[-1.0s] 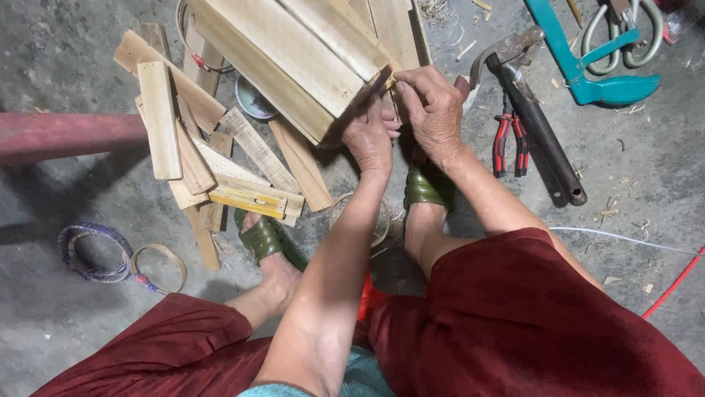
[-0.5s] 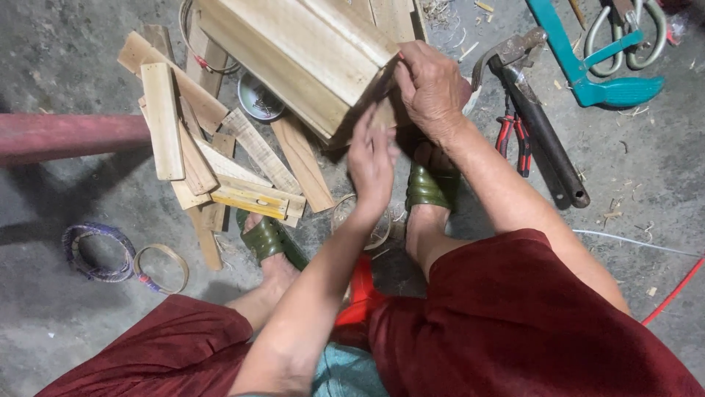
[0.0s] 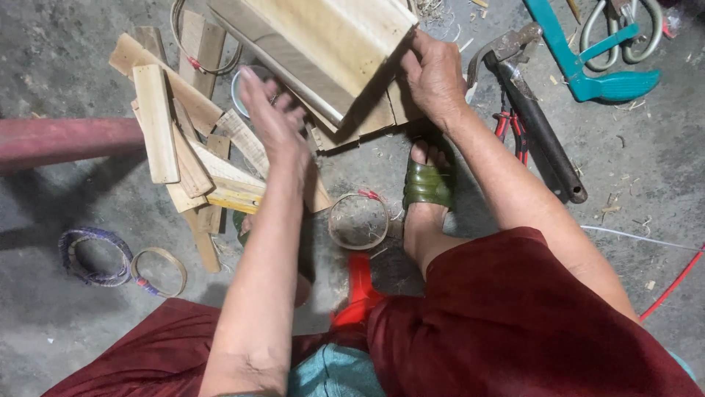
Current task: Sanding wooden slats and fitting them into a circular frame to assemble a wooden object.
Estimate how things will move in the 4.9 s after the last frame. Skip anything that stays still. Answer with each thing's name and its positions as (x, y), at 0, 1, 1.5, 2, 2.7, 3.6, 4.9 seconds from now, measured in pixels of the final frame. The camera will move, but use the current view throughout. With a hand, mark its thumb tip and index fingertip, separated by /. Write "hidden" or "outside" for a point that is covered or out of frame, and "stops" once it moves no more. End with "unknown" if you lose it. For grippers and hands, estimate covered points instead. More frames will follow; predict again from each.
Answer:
wooden slat bucket frame: (319, 49) (282, 49) (299, 45) (321, 48) (326, 40) (321, 36) (327, 42)
left hand: (242, 77)/(247, 67) (168, 20)/(205, 12) (191, 22)/(204, 3) outside (300, 135)/(304, 128) (357, 99)/(348, 94) (374, 88)/(380, 99)
right hand: (404, 49)/(394, 49) (382, 39)/(392, 57) (394, 50)/(386, 50) (400, 58)/(395, 40) (404, 53)/(396, 42) (404, 48)/(394, 35) (398, 68)/(398, 64)

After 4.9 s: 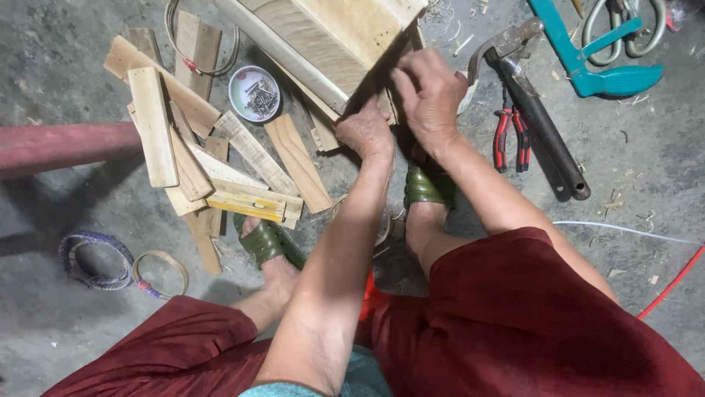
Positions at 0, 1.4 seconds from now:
right hand: (398, 70)/(398, 67) (395, 80)/(392, 82)

